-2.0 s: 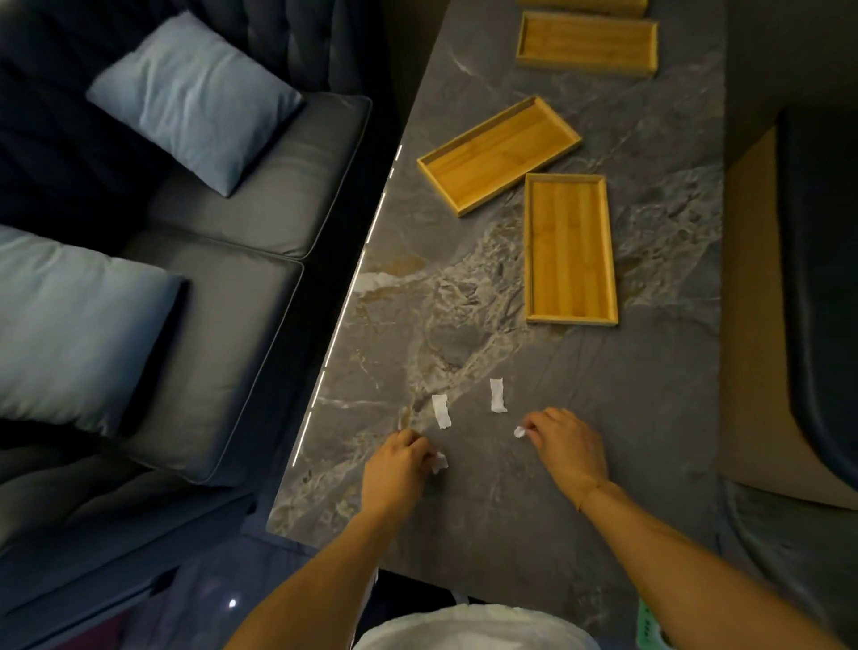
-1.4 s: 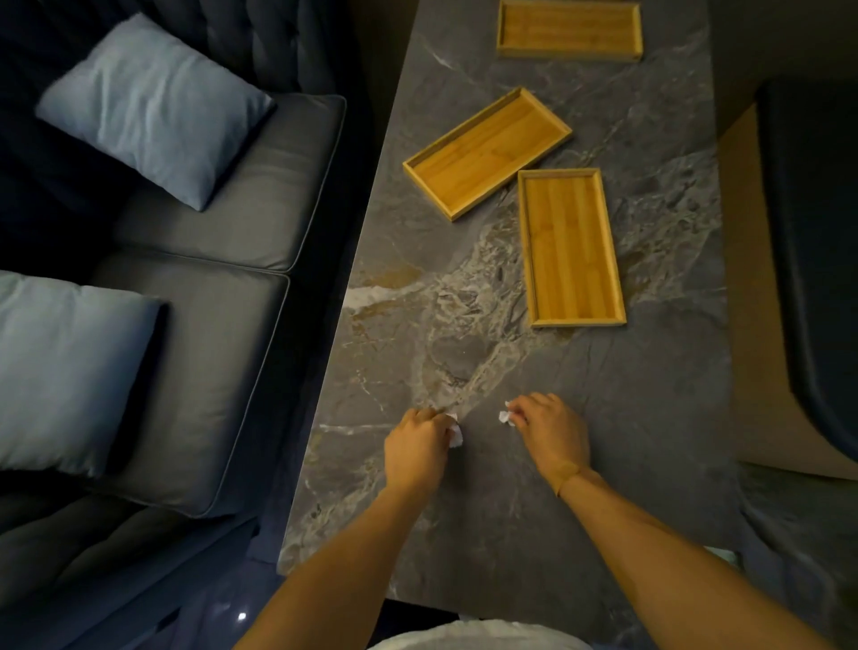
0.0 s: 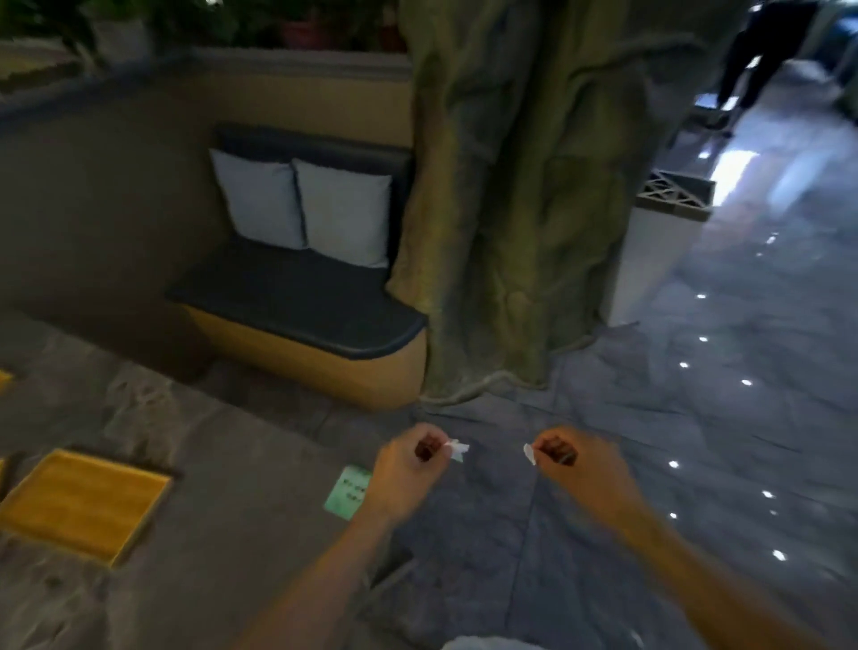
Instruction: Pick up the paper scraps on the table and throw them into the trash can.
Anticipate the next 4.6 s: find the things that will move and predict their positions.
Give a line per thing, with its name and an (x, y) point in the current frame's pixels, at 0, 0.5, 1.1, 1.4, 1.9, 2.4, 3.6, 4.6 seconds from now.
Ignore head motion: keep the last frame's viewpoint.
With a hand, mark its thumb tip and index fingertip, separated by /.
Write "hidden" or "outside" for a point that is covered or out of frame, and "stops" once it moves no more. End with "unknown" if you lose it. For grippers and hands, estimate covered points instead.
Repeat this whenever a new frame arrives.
white paper scrap: (457, 449) (661, 417) (696, 315) (701, 288) (750, 245) (767, 202) (733, 143) (702, 179)
white paper scrap: (530, 453) (735, 448) (761, 335) (751, 304) (798, 251) (819, 203) (757, 134) (705, 174)
left hand: (457, 445)/(454, 450) (649, 412)/(651, 415) (689, 311)/(690, 310) (696, 283)/(697, 281) (744, 244)/(743, 242) (761, 198)/(763, 196) (731, 142)/(731, 141) (698, 179)/(699, 179)
right hand: (534, 452)/(546, 460) (729, 449)/(751, 460) (758, 337)/(768, 339) (750, 302)/(758, 301) (798, 253)/(802, 250) (819, 203)/(822, 199) (758, 137)/(759, 132) (709, 171)/(706, 173)

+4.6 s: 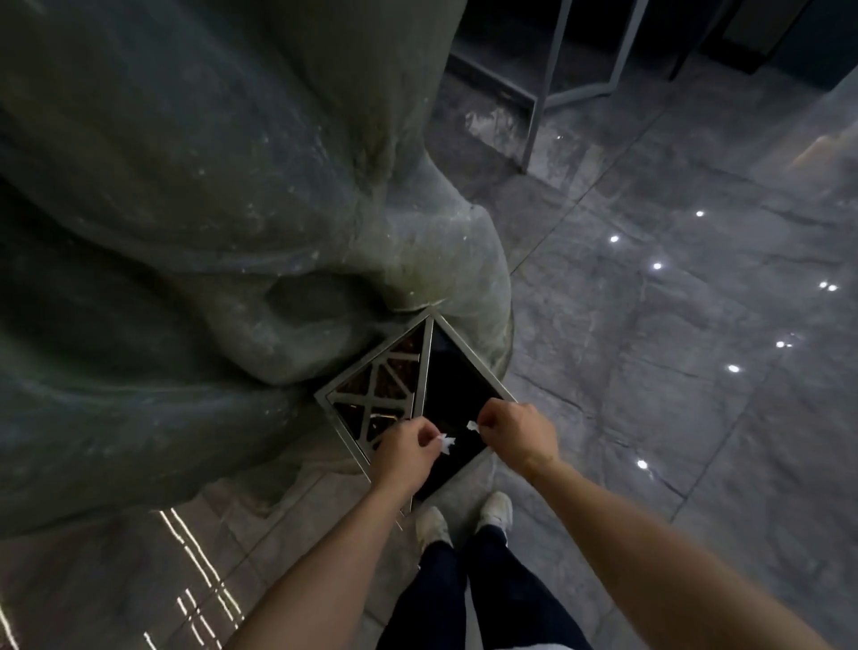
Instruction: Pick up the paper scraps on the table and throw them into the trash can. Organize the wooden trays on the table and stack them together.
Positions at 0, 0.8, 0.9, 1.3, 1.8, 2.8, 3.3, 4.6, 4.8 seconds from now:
left hand: (441, 436)/(439, 440) (436, 442)/(431, 437) (449, 441)/(439, 437) (414, 494)/(393, 464) outside unknown
right hand: (487, 422)/(481, 422) (487, 425)/(486, 421) (499, 418)/(499, 411) (489, 436)/(476, 409) outside outside outside outside outside

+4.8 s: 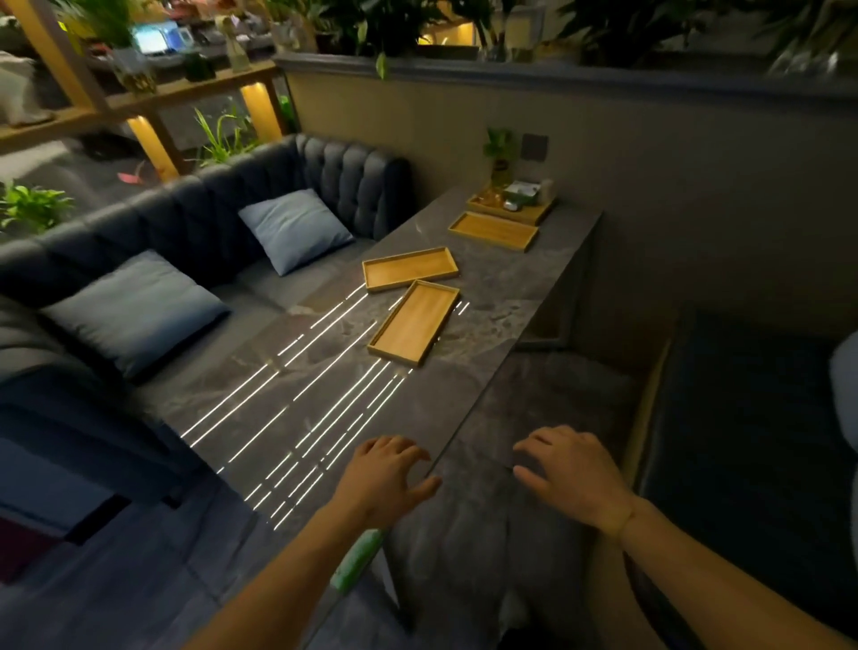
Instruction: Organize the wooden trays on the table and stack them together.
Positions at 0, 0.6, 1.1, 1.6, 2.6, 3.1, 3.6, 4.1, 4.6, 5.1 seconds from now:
rectangular wooden tray: (414, 322) (414, 322) (414, 322) (416, 317) (434, 322) (437, 328) (420, 338) (402, 339) stops
rectangular wooden tray: (410, 268) (410, 268) (410, 268) (410, 268) (410, 268) (410, 268) (410, 268) (410, 268) (408, 268) (442, 286)
left hand: (440, 472)/(430, 449) (448, 350)/(435, 349) (421, 325)/(411, 331) (430, 340)/(412, 337) (392, 335)/(390, 319) (473, 344)/(434, 333) (454, 360)/(416, 349) (428, 343)/(397, 346) (426, 271)/(399, 276) (458, 292)/(424, 291)
right hand: (514, 462)/(515, 440) (502, 333)/(499, 324) (456, 306)/(453, 304) (452, 307)/(434, 301) (478, 331)/(472, 339) (492, 334)/(454, 315) (472, 342)/(440, 325) (450, 328)/(428, 316) (443, 269)/(426, 255) (483, 285)/(465, 277)

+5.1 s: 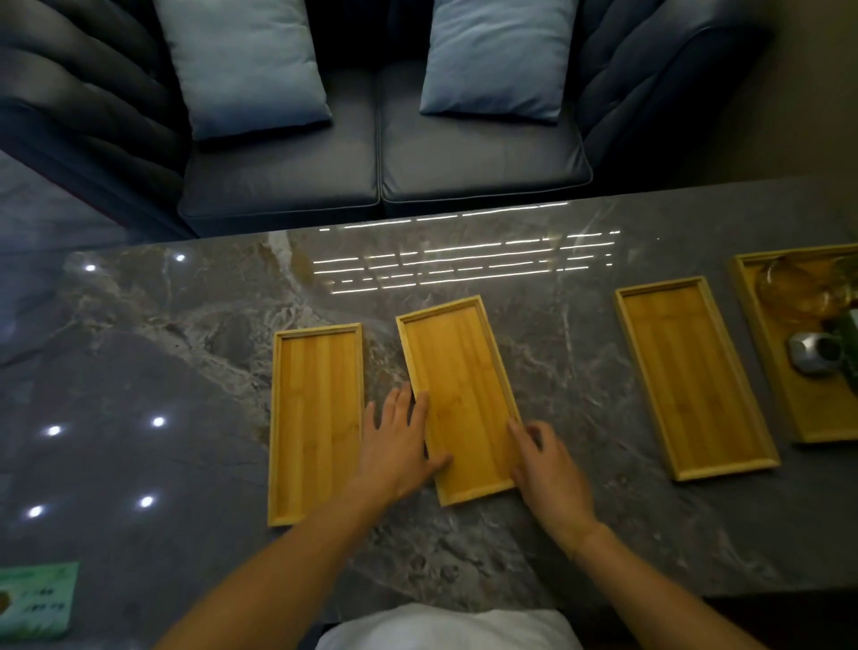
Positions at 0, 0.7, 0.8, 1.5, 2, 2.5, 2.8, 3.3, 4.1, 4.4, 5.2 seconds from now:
rectangular wooden tray: (463, 398) (456, 435) (439, 436) (314, 419) (322, 420) (313, 419) (323, 420) (320, 422) (311, 419) stops
rectangular wooden tray: (694, 377) (694, 377) (694, 377) (694, 377) (694, 377) (694, 377) (694, 377) (694, 377) (694, 377) (694, 377) (675, 390)
left hand: (452, 448)/(422, 386) (430, 463)/(409, 409) (410, 461)/(392, 407) (267, 431)/(270, 393) (272, 436)/(286, 431) (308, 339)/(299, 297) (325, 350)/(322, 322) (327, 363)/(325, 314) (548, 521)/(544, 460) (654, 536)/(637, 473) (639, 468)/(655, 418)
right hand: (513, 468)/(512, 420) (492, 447)/(494, 400) (476, 446)/(481, 398) (346, 419)/(347, 385) (353, 426)/(354, 407) (320, 548)/(293, 459) (330, 506)/(297, 461) (311, 531)/(294, 467) (655, 560)/(666, 513) (783, 593)/(788, 544) (713, 520)/(719, 470)

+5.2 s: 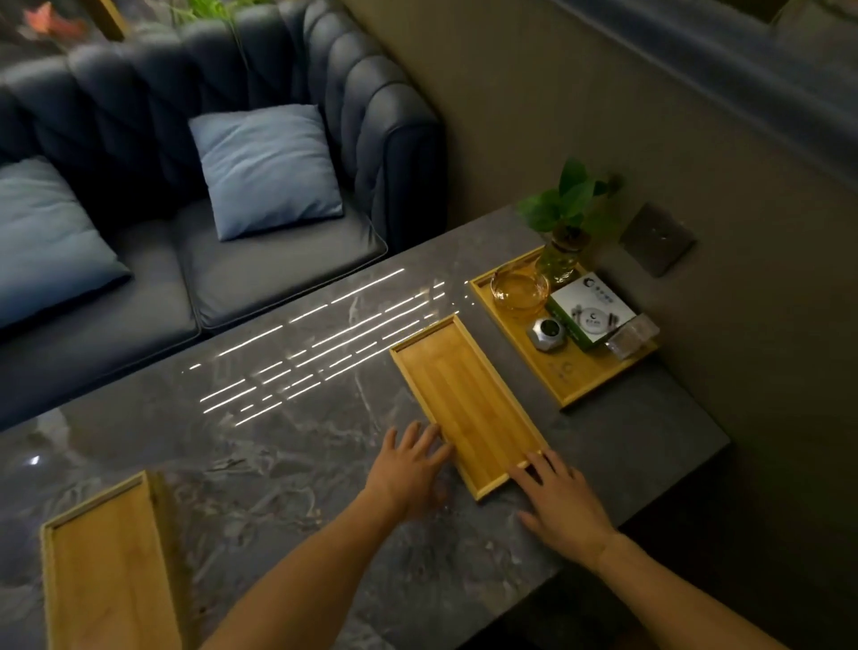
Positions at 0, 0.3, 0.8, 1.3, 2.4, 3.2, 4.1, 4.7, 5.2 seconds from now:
rectangular wooden tray: (469, 405) (450, 461) (447, 477) (428, 500) (150, 590) (158, 591) (163, 586) (141, 594) (151, 589)
left hand: (446, 491)/(448, 440) (430, 540)/(425, 509) (421, 503)/(398, 481) (393, 563)/(362, 518) outside/(15, 632) outside/(73, 628) (116, 508)/(111, 485) (94, 513)/(73, 473) outside/(61, 628)
right hand: (515, 508)/(510, 461) (493, 575)/(486, 546) (486, 491)/(480, 447) (472, 547)/(464, 479) (120, 646)/(125, 568) (140, 624)/(149, 572) outside outside/(59, 647) (103, 645)/(147, 574)

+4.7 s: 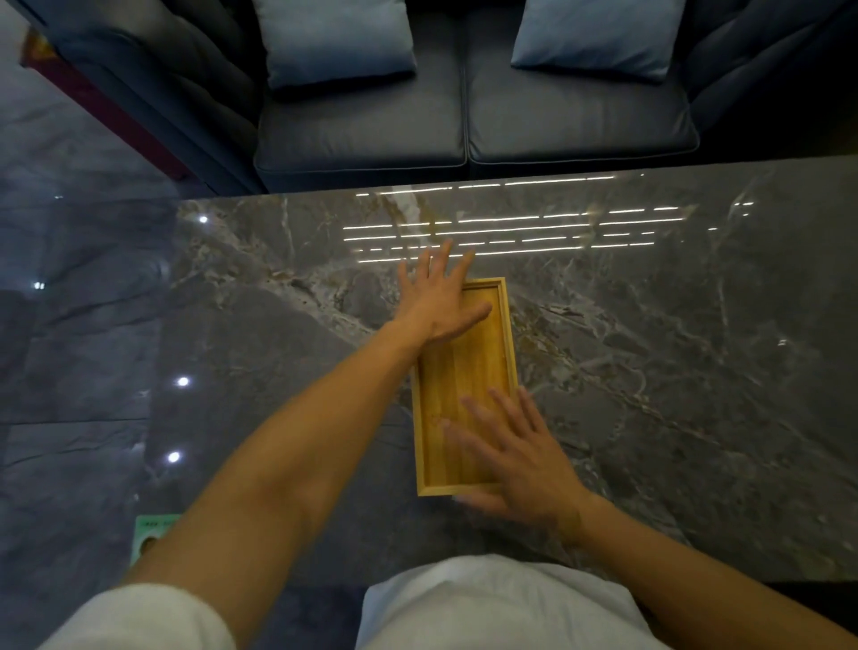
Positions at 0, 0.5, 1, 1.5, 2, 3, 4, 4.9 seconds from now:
rectangular wooden tray: (464, 385) (465, 385) (466, 388) (466, 388) (465, 389) (677, 458) outside outside
left hand: (483, 302)/(459, 256) (445, 409)/(422, 381) (443, 406)/(422, 375) (474, 300)/(453, 286) (449, 367)/(411, 330) (631, 494)/(628, 433) (707, 521)/(793, 515) (756, 479)/(841, 507)
right hand: (463, 475)/(460, 401) (482, 417)/(502, 375) (479, 419)/(520, 370) (479, 508)/(442, 426) (479, 453)/(518, 386) (652, 525)/(722, 512) (721, 584)/(802, 546) (775, 575)/(830, 543)

